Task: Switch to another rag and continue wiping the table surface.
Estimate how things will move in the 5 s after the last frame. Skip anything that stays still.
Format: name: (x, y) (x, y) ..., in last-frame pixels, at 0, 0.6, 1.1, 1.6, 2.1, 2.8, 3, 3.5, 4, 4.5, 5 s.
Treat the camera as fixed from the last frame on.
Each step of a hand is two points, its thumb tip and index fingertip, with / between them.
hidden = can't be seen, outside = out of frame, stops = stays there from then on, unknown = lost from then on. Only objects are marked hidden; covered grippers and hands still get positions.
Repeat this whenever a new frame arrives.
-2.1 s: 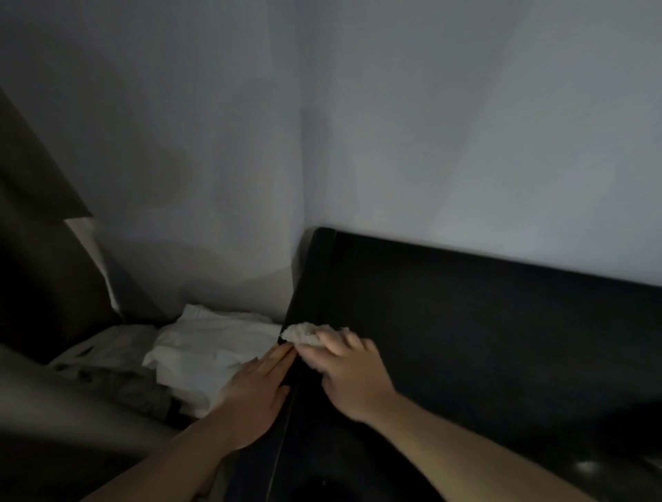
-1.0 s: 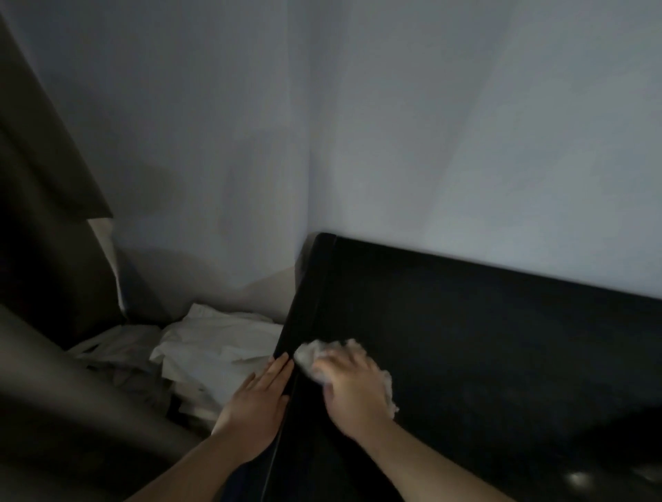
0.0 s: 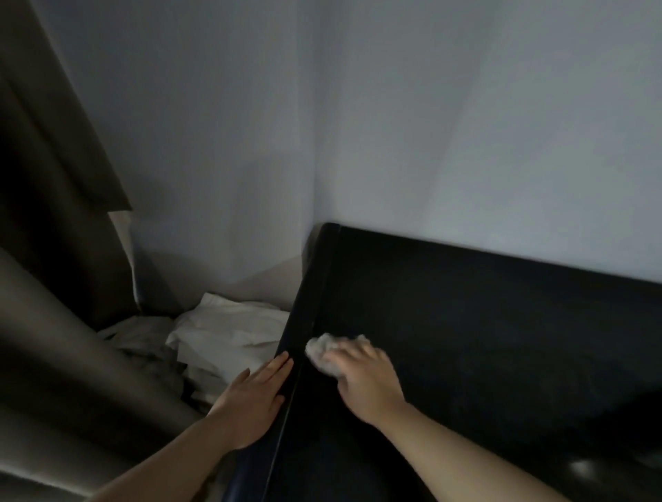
light gray rag: (333, 352) (308, 376) (304, 418) (307, 447) (292, 472) outside outside outside outside outside outside
left hand: (285, 388)/(292, 348) (280, 404)/(290, 363) (276, 405)/(289, 363) (259, 463)/(272, 412) (231, 499)/(256, 445) (189, 500)/(223, 451) (219, 495)/(242, 442) outside/(307, 469) outside/(339, 460) outside/(354, 453) (364, 477)/(348, 413)
right hand: (341, 369)/(321, 343) (309, 394)/(295, 364) (299, 433)/(286, 404) (311, 467)/(298, 429) outside/(275, 455) outside outside outside outside outside outside

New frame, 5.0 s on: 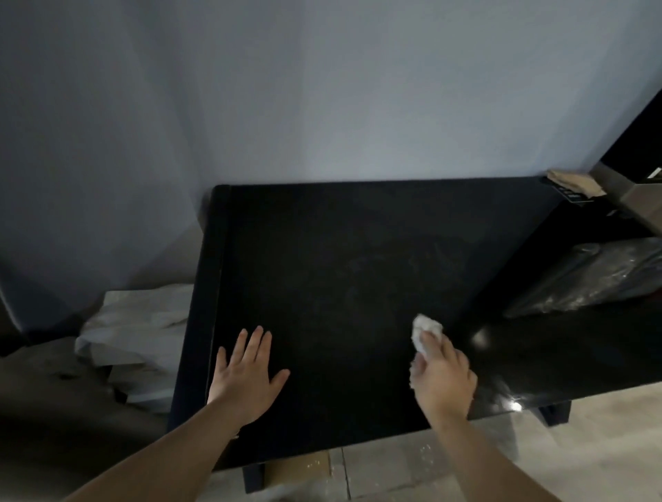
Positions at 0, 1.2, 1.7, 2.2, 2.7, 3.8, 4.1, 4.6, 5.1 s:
light gray rag: (427, 337) (301, 339) (304, 332) (325, 308) (357, 273) (299, 279) (381, 264) (430, 277) (469, 267)
left hand: (286, 360)/(265, 323) (279, 336)/(269, 305) (280, 336)/(269, 304) (277, 334)/(268, 303) (265, 330)/(258, 297) (263, 331)/(258, 296) (263, 328)/(257, 296) (344, 310)/(336, 282) (378, 300)/(353, 278)
right hand: (418, 354)/(421, 328) (309, 353)/(299, 325) (314, 348)/(301, 327) (339, 335)/(325, 304) (361, 283)/(352, 261) (304, 297)/(296, 275) (376, 278)/(379, 258) (422, 294)/(424, 277) (468, 283)/(467, 262)

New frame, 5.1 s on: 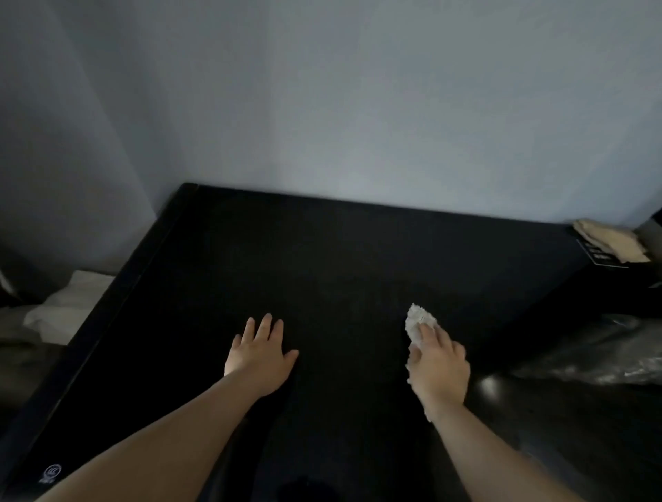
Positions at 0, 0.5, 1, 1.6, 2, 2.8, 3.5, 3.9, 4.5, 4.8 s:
light gray rag: (420, 327) (421, 324) (408, 309) (309, 314) (322, 295) (372, 261) (374, 292) (378, 320) (522, 348) (482, 374)
left hand: (295, 346)/(279, 312) (293, 350)/(278, 311) (299, 332)/(286, 292) (302, 319)/(289, 283) (298, 320)/(290, 279) (293, 326)/(276, 275) (309, 320)/(306, 282) (347, 324)/(347, 293) (436, 370)/(427, 334) (451, 378)/(439, 339)
right hand: (414, 347)/(421, 321) (409, 343)/(418, 317) (398, 328)/(405, 299) (320, 331)/(302, 303) (327, 316)/(316, 285) (369, 281)/(368, 257) (377, 314)/(376, 283) (384, 345)/(379, 313) (528, 379)/(515, 346) (489, 400)/(474, 364)

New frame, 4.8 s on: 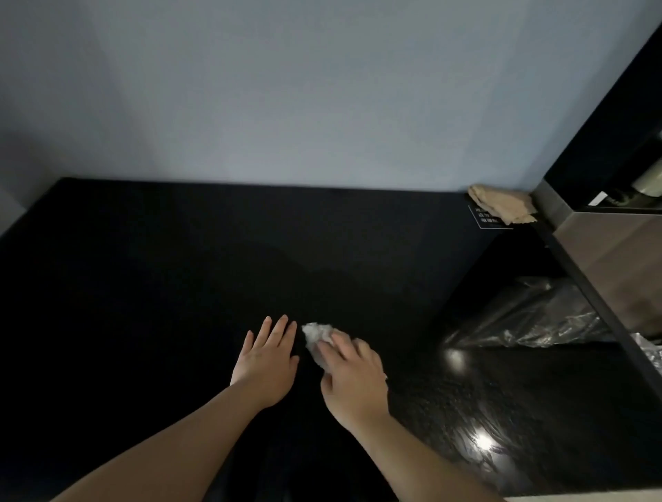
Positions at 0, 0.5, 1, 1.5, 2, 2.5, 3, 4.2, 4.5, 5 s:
light gray rag: (323, 343) (347, 316) (342, 281) (315, 274) (339, 248) (380, 245) (391, 250) (429, 289) (468, 290) (463, 300)
left hand: (297, 350)/(293, 313) (295, 341)/(292, 306) (293, 302)/(284, 270) (295, 297)/(282, 260) (295, 298)/(281, 259) (295, 298)/(280, 260) (295, 295)/(282, 262) (353, 305)/(345, 275) (411, 313)/(399, 282) (416, 315)/(403, 283)
right hand: (327, 368)/(317, 334) (355, 340)/(345, 319) (351, 299)/(343, 270) (330, 292)/(311, 271) (349, 266)/(339, 242) (374, 263)/(380, 238) (381, 268)/(388, 246) (433, 321)/(427, 292) (470, 323)/(464, 295) (469, 328)/(453, 299)

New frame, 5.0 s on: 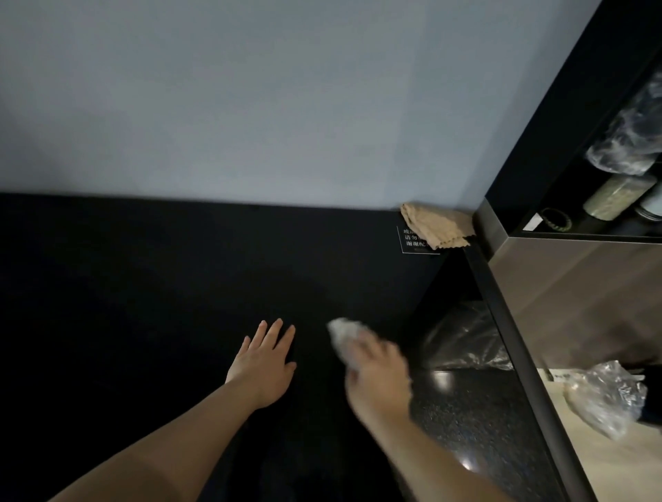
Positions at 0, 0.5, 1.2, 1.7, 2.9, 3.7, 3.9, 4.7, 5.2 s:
light gray rag: (350, 341) (393, 345) (402, 361) (470, 350) (421, 373) (302, 414) (419, 389) (292, 478) (338, 498)
left hand: (295, 357)/(292, 317) (296, 357)/(292, 317) (297, 357)/(291, 319) (300, 356)/(290, 319) (280, 399)/(282, 356) (246, 422)/(258, 376) (241, 428)/(251, 379) (218, 473)/(229, 417) (243, 495)/(253, 436)
right hand: (352, 374)/(337, 339) (397, 310)/(388, 309) (383, 336)/(390, 309) (435, 351)/(445, 329) (398, 388)/(401, 365) (278, 463)/(279, 431) (397, 396)/(403, 372) outside/(263, 464) outside/(314, 498)

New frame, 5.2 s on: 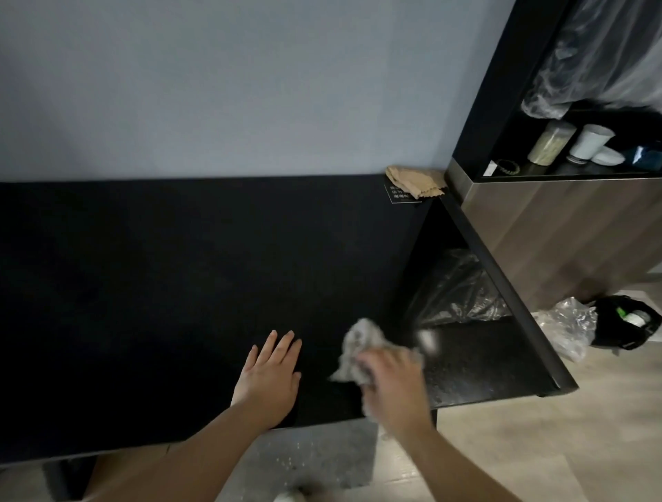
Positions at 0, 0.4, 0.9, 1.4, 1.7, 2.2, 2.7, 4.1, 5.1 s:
light gray rag: (370, 357) (410, 377) (431, 379) (390, 346) (393, 312) (346, 295) (314, 283) (334, 259) (253, 234)
left hand: (300, 364)/(300, 329) (356, 378)/(343, 340) (356, 379)/(344, 341) (307, 350)/(295, 314) (246, 326)/(230, 295) (221, 315)/(205, 287) (220, 314)/(205, 286) (195, 285)/(182, 259) (146, 281)/(139, 255)
right hand: (362, 382)/(353, 359) (400, 411)/(389, 386) (413, 416)/(412, 386) (381, 358)/(376, 348) (370, 323)/(375, 302) (331, 303)/(335, 281) (306, 288)/(304, 270) (325, 259)/(332, 241) (245, 233)/(243, 222)

